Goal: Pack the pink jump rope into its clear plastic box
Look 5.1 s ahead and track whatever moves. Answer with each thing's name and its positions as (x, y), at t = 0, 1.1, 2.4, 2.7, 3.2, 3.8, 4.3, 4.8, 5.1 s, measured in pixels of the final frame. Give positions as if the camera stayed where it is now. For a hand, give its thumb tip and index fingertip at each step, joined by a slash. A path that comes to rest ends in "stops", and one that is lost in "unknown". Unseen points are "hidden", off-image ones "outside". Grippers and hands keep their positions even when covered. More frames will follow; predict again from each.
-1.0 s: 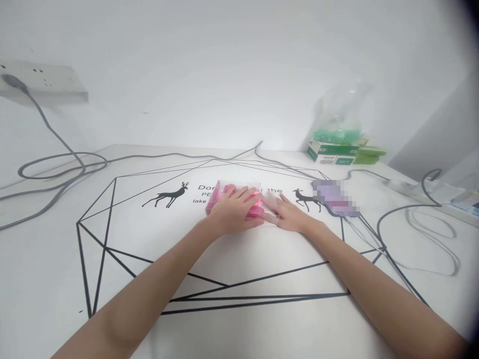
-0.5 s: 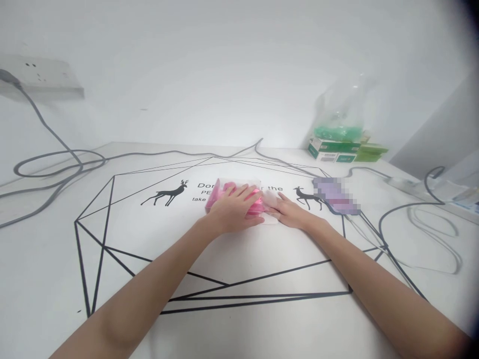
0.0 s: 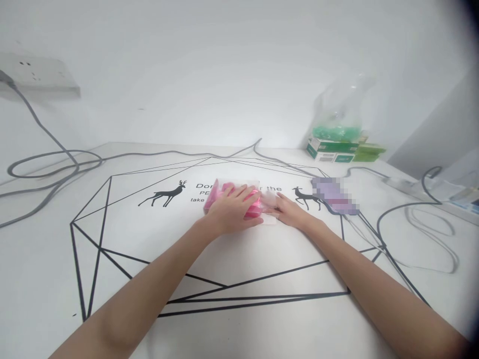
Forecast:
left hand: (261, 219)/(260, 195) (261, 219)/(260, 195) (261, 206)/(263, 193) (262, 206)/(268, 186) (259, 206)/(260, 194) (259, 207)/(261, 194) (263, 207)/(263, 191) (263, 207)/(268, 186) (262, 209)/(269, 201)
right hand: (263, 211)/(257, 207) (261, 214)/(254, 202) (265, 210)/(261, 188) (266, 210)/(259, 188) (265, 204)/(258, 183) (262, 191)/(258, 183) (266, 202)/(256, 191) (263, 207)/(255, 192) (265, 207)/(257, 193)

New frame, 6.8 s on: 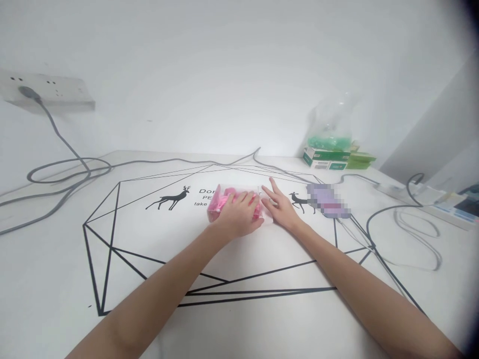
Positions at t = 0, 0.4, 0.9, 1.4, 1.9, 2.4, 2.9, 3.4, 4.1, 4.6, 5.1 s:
clear plastic box with pink end: (235, 203) (238, 205) (236, 203) (234, 205) (237, 205) (238, 210) (239, 212) (246, 209) (250, 206) stops
pink jump rope: (237, 201) (243, 205) (241, 204) (236, 203) (240, 204) (242, 207) (240, 210) (248, 207) (251, 204) stops
left hand: (261, 217)/(259, 198) (250, 223)/(247, 192) (251, 222)/(246, 193) (230, 199)/(233, 190) (235, 202)/(239, 196) (242, 214)/(243, 212) (231, 235)/(238, 205) (258, 238)/(246, 202) (246, 225)/(245, 205) stops
right hand: (263, 200)/(260, 187) (254, 203)/(251, 188) (243, 214)/(242, 193) (251, 213)/(242, 199) (262, 210)/(248, 196) (254, 217)/(246, 201) (256, 215)/(246, 201) (255, 224)/(246, 205) (267, 219)/(258, 205) (268, 217)/(256, 207) (271, 218)/(257, 206)

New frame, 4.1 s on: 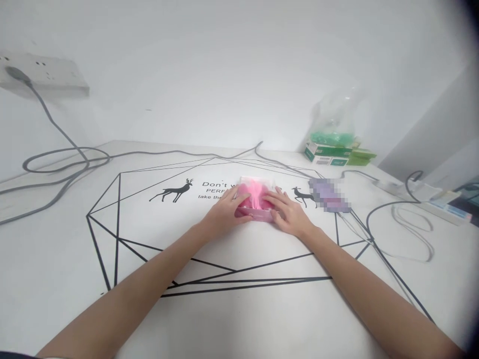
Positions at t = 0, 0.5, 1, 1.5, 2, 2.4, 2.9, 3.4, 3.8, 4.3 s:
left hand: (251, 218)/(250, 199) (251, 218)/(249, 200) (253, 217)/(249, 199) (251, 214)/(247, 198) (248, 213)/(247, 197) (239, 206)/(241, 193) (232, 206)/(231, 199) (232, 205)/(231, 198) (232, 206)/(231, 198) (239, 200)/(243, 192)
right hand: (272, 212)/(263, 199) (273, 211)/(261, 200) (276, 211)/(262, 200) (279, 210)/(265, 199) (274, 212)/(265, 199) (280, 202)/(272, 193) (280, 207)/(275, 199) (280, 206)/(275, 199) (280, 207)/(275, 200) (285, 198)/(278, 190)

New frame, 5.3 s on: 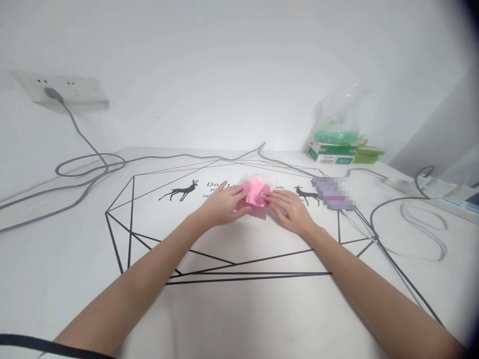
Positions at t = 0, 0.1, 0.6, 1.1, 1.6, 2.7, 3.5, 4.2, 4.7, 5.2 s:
clear plastic box with pink end: (254, 196) (255, 197) (251, 196) (249, 199) (248, 198) (246, 197) (245, 199) stops
pink jump rope: (255, 194) (256, 195) (254, 194) (251, 198) (252, 197) (252, 198) (247, 197) stops
left hand: (251, 208)/(250, 199) (262, 210)/(254, 199) (261, 210)/(257, 203) (241, 211)/(243, 206) (249, 209)/(258, 198) (256, 209)/(260, 186) (268, 214)/(268, 202) stops
right hand: (273, 206)/(264, 199) (274, 204)/(266, 196) (276, 202)/(267, 194) (275, 204)/(265, 198) (274, 204)/(266, 196) (268, 212)/(256, 199) (274, 205)/(266, 193) (272, 205)/(266, 190) (267, 189)/(264, 179) (268, 189)/(258, 177)

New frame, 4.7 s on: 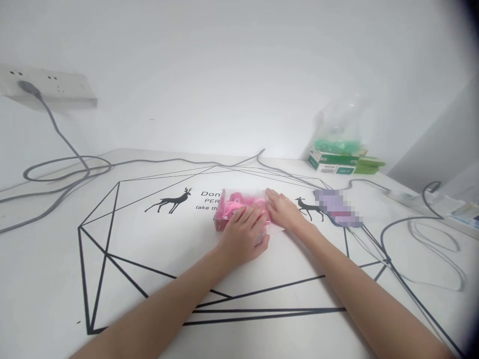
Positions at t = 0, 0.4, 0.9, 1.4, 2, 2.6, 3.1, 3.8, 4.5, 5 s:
left hand: (266, 235)/(269, 216) (266, 234)/(270, 216) (266, 235)/(270, 216) (267, 235)/(270, 217) (266, 233)/(269, 214) (267, 233)/(269, 215) (267, 233)/(270, 215) (267, 234)/(271, 216) (280, 265)/(277, 253) (295, 272)/(289, 247)

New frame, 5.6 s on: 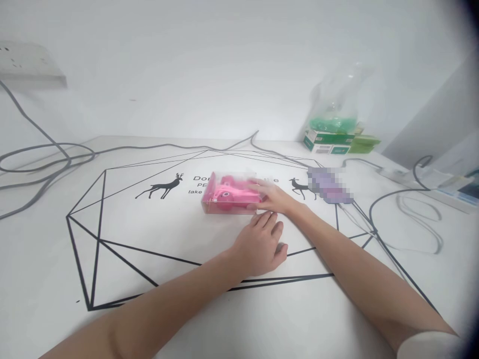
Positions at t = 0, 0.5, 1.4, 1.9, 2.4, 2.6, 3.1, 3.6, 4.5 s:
pink jump rope: (237, 194) (238, 193) (242, 193) (241, 195) (243, 194) (245, 194) (246, 195) (246, 194) (253, 193)
right hand: (251, 206)/(243, 187) (251, 207)/(243, 188) (254, 209)/(245, 187) (251, 209)/(244, 193) (255, 208)/(245, 188) (256, 208)/(247, 189) (256, 208)/(247, 190) (258, 207)/(247, 189) (261, 207)/(257, 188)

